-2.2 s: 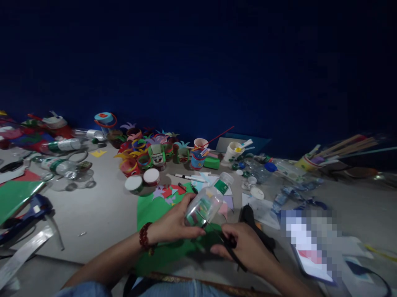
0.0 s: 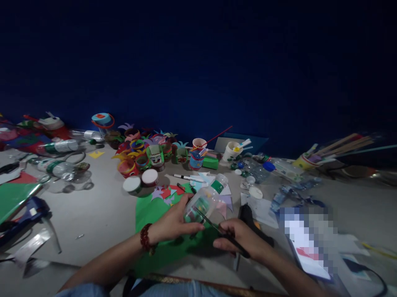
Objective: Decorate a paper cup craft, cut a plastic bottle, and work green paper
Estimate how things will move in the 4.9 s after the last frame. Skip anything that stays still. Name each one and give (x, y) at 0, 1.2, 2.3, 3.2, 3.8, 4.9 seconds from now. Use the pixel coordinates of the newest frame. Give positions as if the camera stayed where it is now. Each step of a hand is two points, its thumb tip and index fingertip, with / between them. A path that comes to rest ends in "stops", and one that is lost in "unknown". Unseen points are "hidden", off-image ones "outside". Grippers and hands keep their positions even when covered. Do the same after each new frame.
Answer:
clear plastic bottle: (202, 205) (206, 205) (206, 211) (206, 211) (209, 213) (208, 215)
black-handled scissors: (223, 234) (220, 240) (226, 243) (228, 240) stops
left hand: (203, 227)/(196, 199) (202, 232)/(196, 197) (202, 237)/(205, 206) (205, 232)/(205, 203) (207, 235)/(206, 206) (209, 238)/(208, 207)
right hand: (210, 244)/(228, 244) (205, 244)/(226, 246) (213, 253)/(232, 246) (214, 250)/(237, 245) (220, 256)/(240, 247) (214, 255)/(235, 246)

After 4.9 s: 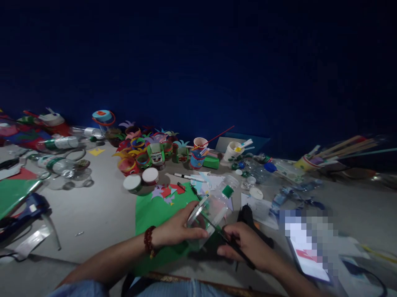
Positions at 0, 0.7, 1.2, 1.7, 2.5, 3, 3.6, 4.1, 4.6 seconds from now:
black-handled scissors: (229, 239) (229, 240) (230, 244) (231, 246) stops
left hand: (210, 238)/(208, 207) (209, 234)/(206, 205) (209, 236)/(206, 207) (208, 241)/(205, 205) (207, 238)/(203, 201) (201, 240)/(202, 209) (209, 243)/(210, 219) (208, 236)/(207, 215) (206, 235)/(205, 208)
right hand: (214, 255)/(235, 247) (216, 249)/(237, 248) (217, 249)/(238, 254) (220, 253)/(243, 260) (218, 252)/(241, 259) (218, 259)/(243, 257) (217, 262)/(234, 259) (219, 256)/(238, 259) (219, 256)/(242, 261)

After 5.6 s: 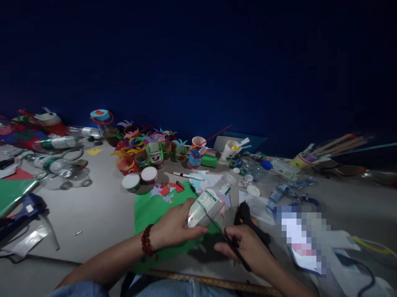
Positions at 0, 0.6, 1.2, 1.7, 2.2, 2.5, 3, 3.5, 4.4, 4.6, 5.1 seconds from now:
clear plastic bottle: hidden (209, 206) (209, 206) (210, 205) (212, 213) (212, 212) (211, 214) (212, 218) (212, 212) (212, 210) (209, 207)
right hand: (215, 246)/(233, 251) (212, 248)/(229, 251) (211, 241)/(229, 250) (213, 243)/(232, 249) (211, 251)/(233, 252) (213, 248)/(233, 254) (216, 250)/(237, 258) (216, 258)/(233, 257) unknown

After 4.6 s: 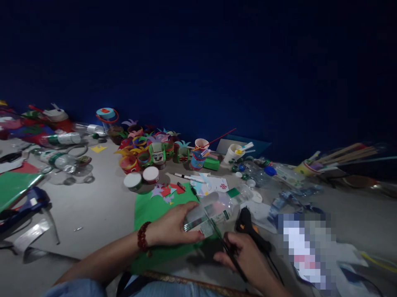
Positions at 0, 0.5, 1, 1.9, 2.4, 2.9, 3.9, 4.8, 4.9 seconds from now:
left hand: (202, 239)/(201, 212) (201, 236)/(199, 208) (199, 225)/(198, 204) (201, 228)/(200, 206) (201, 227)/(201, 202) (202, 229)/(200, 208) (201, 223)/(198, 204) (201, 236)/(199, 212) (200, 235)/(199, 210)
right hand: (214, 254)/(230, 259) (213, 250)/(228, 252) (212, 249)/(233, 250) (214, 251)/(234, 251) (213, 250)/(227, 253) (211, 249)/(224, 252) (211, 241)/(230, 251) (211, 252)/(228, 253) (211, 249)/(228, 252)

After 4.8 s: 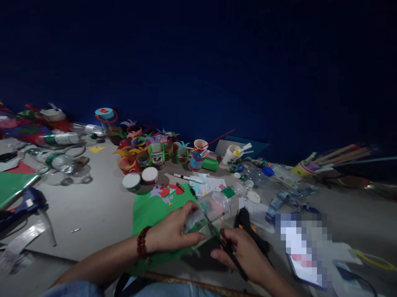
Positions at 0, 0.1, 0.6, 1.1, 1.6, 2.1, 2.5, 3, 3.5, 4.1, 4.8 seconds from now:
left hand: (200, 236)/(198, 213) (200, 235)/(198, 210) (199, 229)/(195, 206) (199, 235)/(197, 215) (200, 241)/(200, 220) (201, 235)/(196, 212) (200, 230)/(194, 209) (200, 236)/(197, 215) (201, 230)/(195, 207) (201, 231)/(196, 209) (200, 240)/(199, 216)
right hand: (210, 252)/(228, 253) (210, 250)/(228, 252) (210, 245)/(231, 253) (209, 257)/(229, 255) (206, 254)/(224, 251) (207, 247)/(226, 249) (206, 241)/(228, 244) (206, 247)/(225, 246) (205, 238)/(226, 241) (205, 240)/(227, 246) (204, 247)/(226, 249)

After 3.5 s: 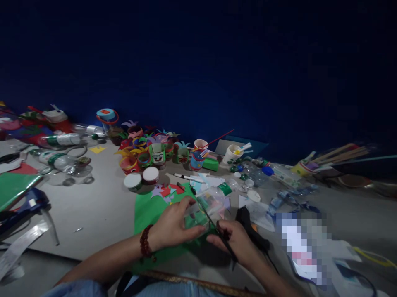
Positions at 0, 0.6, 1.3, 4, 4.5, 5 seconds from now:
clear plastic bottle: (206, 210) (205, 211) (204, 219) (176, 215) stops
black-handled scissors: (220, 235) (221, 236) (219, 238) hidden (231, 222) (216, 225)
left hand: (202, 229)/(196, 206) (202, 229)/(197, 208) (201, 238)/(200, 215) (234, 173)/(233, 166) (230, 185)/(229, 184) (226, 257)/(224, 221)
right hand: (206, 236)/(227, 239) (206, 238)/(228, 244) (205, 245)/(227, 247) unknown

